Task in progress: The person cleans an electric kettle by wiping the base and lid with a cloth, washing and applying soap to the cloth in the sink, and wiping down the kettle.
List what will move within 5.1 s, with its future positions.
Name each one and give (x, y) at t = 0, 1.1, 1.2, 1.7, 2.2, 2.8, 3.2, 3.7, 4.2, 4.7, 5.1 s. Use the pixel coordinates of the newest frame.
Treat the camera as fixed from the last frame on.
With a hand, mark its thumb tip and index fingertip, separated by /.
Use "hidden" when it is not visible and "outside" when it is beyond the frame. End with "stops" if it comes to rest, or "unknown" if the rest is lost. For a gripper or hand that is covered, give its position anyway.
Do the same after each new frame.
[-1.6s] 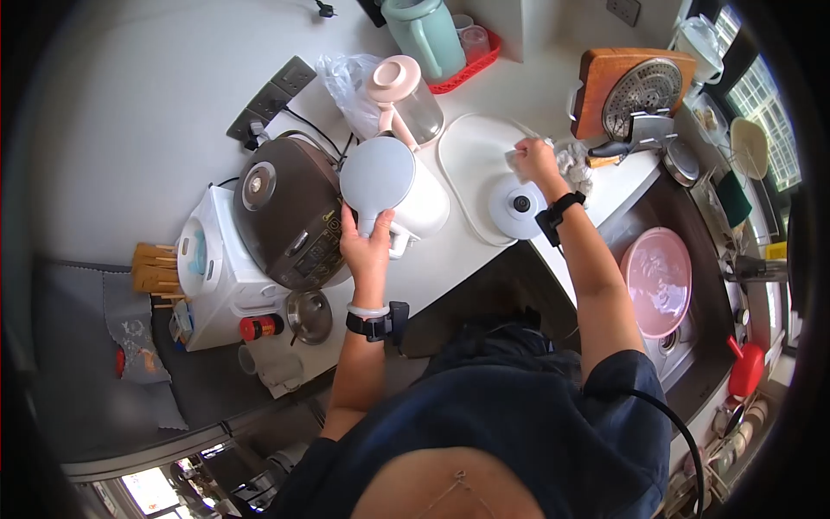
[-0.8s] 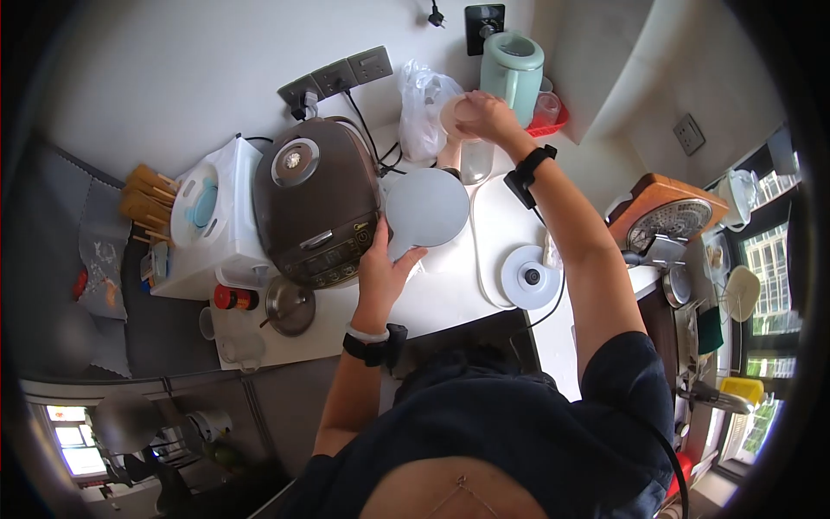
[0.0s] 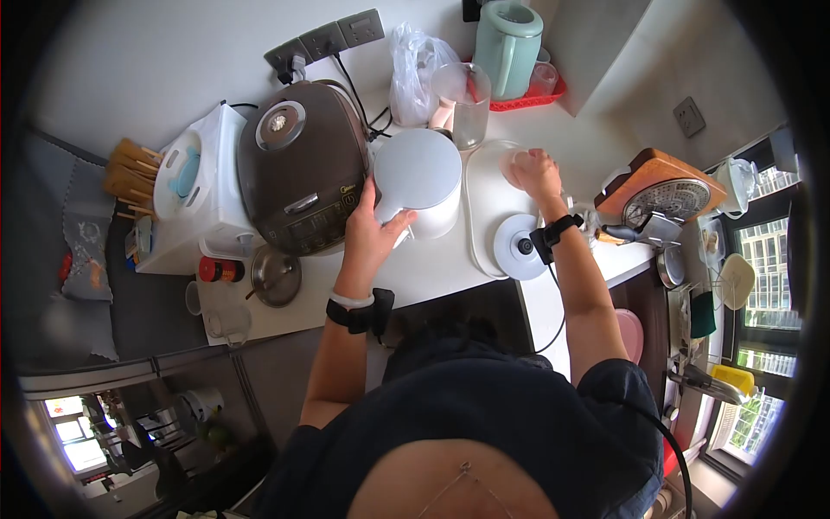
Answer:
white electric kettle: (420, 182) (413, 183) (412, 184) (412, 180) (409, 176) (422, 193) (451, 196) (474, 184) (495, 131) (495, 123) (496, 117)
round pink pitcher lid: (517, 167) hidden hidden (502, 180) stops
left hand: (413, 212)/(380, 173) (370, 224)/(380, 209) (370, 222)/(386, 216) (373, 223)/(388, 215) (381, 238)/(389, 220) (410, 274)/(426, 242) (427, 243)/(396, 188) (461, 252)/(428, 190) (503, 206)/(474, 150) (507, 165)/(497, 141) (506, 155)/(499, 137)
right hand: (514, 165)/(532, 152) (440, 150)/(449, 136) (439, 152)/(450, 139) (449, 146)/(454, 134) (469, 170)/(473, 159) (412, 261)/(425, 249) (459, 242)/(466, 245) (493, 238)/(500, 237) (530, 142)/(535, 141) (518, 59)/(528, 87) (507, 39)/(519, 74)

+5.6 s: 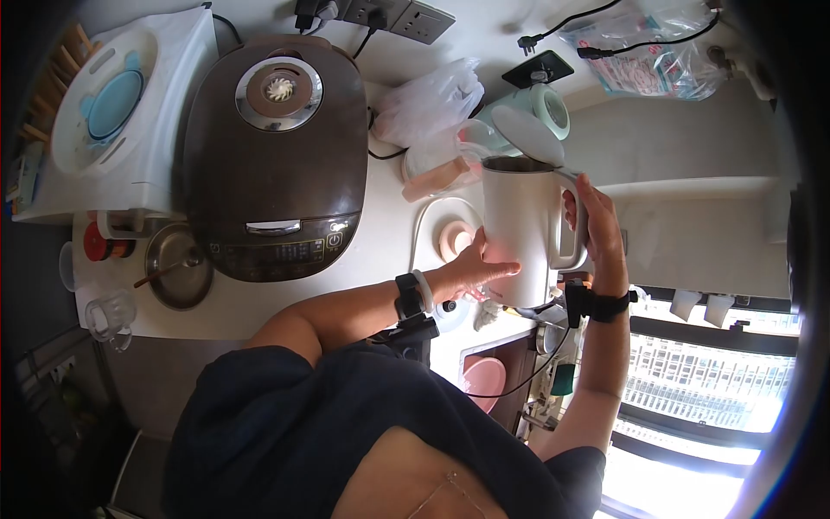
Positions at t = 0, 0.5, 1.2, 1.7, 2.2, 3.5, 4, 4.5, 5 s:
white electric kettle: (524, 222) (525, 219) (532, 215) (535, 206) (531, 198) (435, 296) (434, 282) (446, 305) (447, 286)
left hand: (521, 267)/(495, 228) (528, 271)/(499, 231) (535, 273)/(514, 234) (539, 267)/(516, 229) (539, 262)/(522, 227) (387, 318)/(392, 271) (372, 294)/(382, 257) (400, 319)/(397, 307) (447, 343)/(465, 301)
right hand: (583, 171)/(566, 197) (579, 160)/(567, 188) (570, 140)/(567, 172) (556, 118)/(561, 155) (540, 106)/(550, 143) (481, 334)/(459, 323) (428, 354)/(418, 335) (452, 337)/(450, 323) (482, 321)/(495, 302)

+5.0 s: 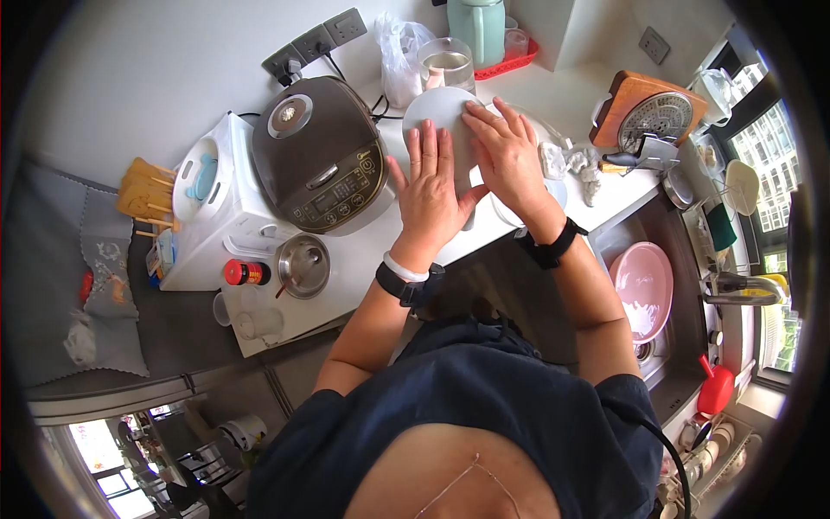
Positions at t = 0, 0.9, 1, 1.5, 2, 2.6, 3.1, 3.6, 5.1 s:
white electric kettle: (444, 140) (440, 158) (440, 158) (440, 158) (444, 158) (443, 154) (444, 167) stops
small white cloth: (552, 160) (552, 156) (551, 153) (544, 131) (451, 144) (474, 124) (555, 155) (606, 222) (785, 296)
left hand: (480, 187)/(443, 132) (461, 210)/(424, 164) (442, 209)/(416, 163) (437, 198)/(391, 168) (462, 192)/(404, 166) (460, 191)/(404, 161) (449, 192)/(398, 156) (574, 221)/(579, 190) (788, 295)/(793, 272)
right hand: (480, 142)/(470, 117) (548, 168)/(558, 156) (545, 168)/(556, 157) (543, 146)/(551, 142) (464, 170)/(470, 156) (472, 131)/(484, 133) (559, 172)/(548, 157) (643, 232)/(606, 212) (788, 300)/(785, 297)

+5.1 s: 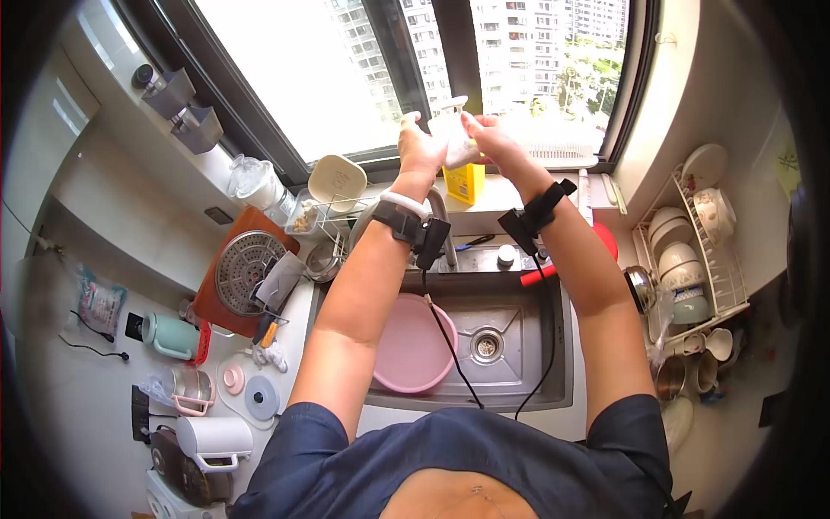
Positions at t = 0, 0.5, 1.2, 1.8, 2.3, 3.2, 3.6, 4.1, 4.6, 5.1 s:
small white cloth: (453, 138) (447, 130) (445, 127) (443, 126) (428, 129) (247, 360) (237, 419) (218, 450) (207, 459) (211, 456)
left hand: (442, 137)/(417, 118) (435, 115)/(419, 108) (445, 116)/(420, 109) (431, 111)/(426, 110) (418, 132)/(398, 115) (245, 366)/(220, 342) (230, 429)/(231, 424) (217, 458)/(208, 446) (206, 468)/(197, 457) (208, 460)/(198, 451)
right hand: (459, 130)/(462, 131) (455, 127)/(450, 103) (456, 124)/(449, 104) (459, 124)/(449, 103) (465, 117)/(452, 95) (261, 374)/(254, 343) (245, 422)/(238, 410) (226, 455)/(221, 441) (202, 450)/(204, 449) (202, 451)/(205, 449)

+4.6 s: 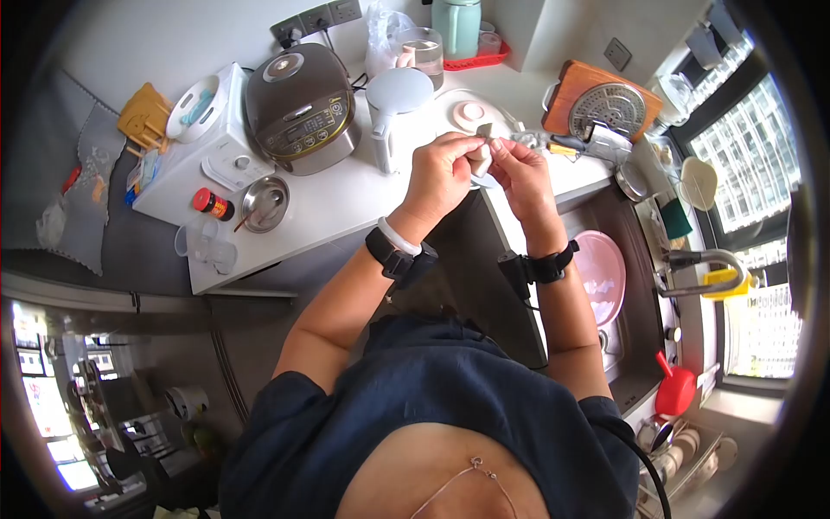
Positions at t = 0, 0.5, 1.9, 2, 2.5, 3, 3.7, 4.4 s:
white electric kettle: (401, 113) (401, 113) (413, 107) (414, 109) (413, 107) (415, 104) (413, 107) (411, 111)
small white cloth: (481, 154) (455, 149) (382, 72) (375, 74) (377, 72) (367, 107) (378, 108) (387, 107)
left hand: (457, 156)/(479, 139) (444, 147)/(440, 125) (385, 130)/(367, 107) stops
right hand: (497, 144)/(488, 143) (462, 136)/(452, 135) (383, 72)/(391, 69) (380, 78)/(384, 74) (380, 75)/(386, 71) (376, 109)/(377, 103) (388, 120)/(389, 110) (395, 121)/(396, 112)

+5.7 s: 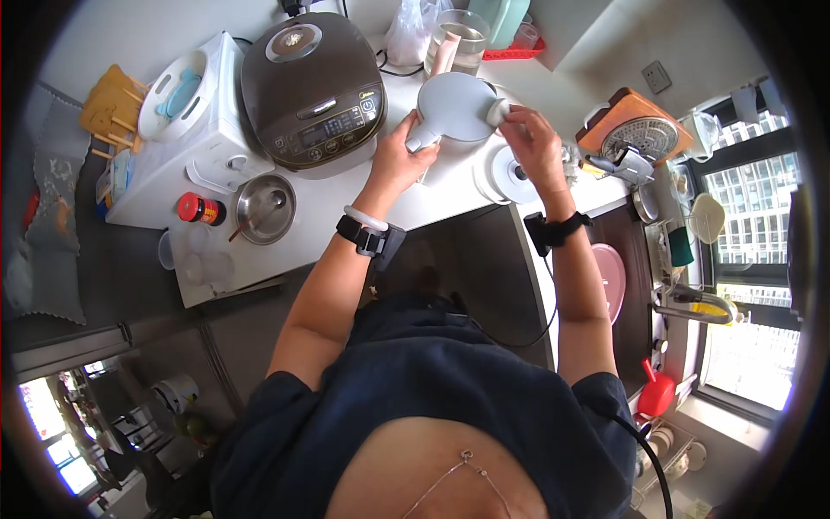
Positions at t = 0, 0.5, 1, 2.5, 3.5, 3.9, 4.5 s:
white electric kettle: (454, 117) (450, 119) (447, 113) (442, 130) (452, 131) (451, 130) (448, 144)
small white cloth: (497, 113) (513, 112) (463, 135) (518, 113) (518, 137) (504, 137) (543, 161)
left hand: (439, 149)/(419, 109) (424, 167)/(408, 135) (422, 166)/(414, 142) (401, 151)/(407, 124) (404, 145)/(407, 129) (407, 144)/(411, 127) (407, 106)/(411, 109)
right hand: (503, 127)/(511, 117) (522, 115)/(520, 110) (468, 159)/(469, 144) (527, 126)/(527, 116) (528, 149)/(530, 142) (516, 153)/(516, 141) (558, 154)/(542, 153)

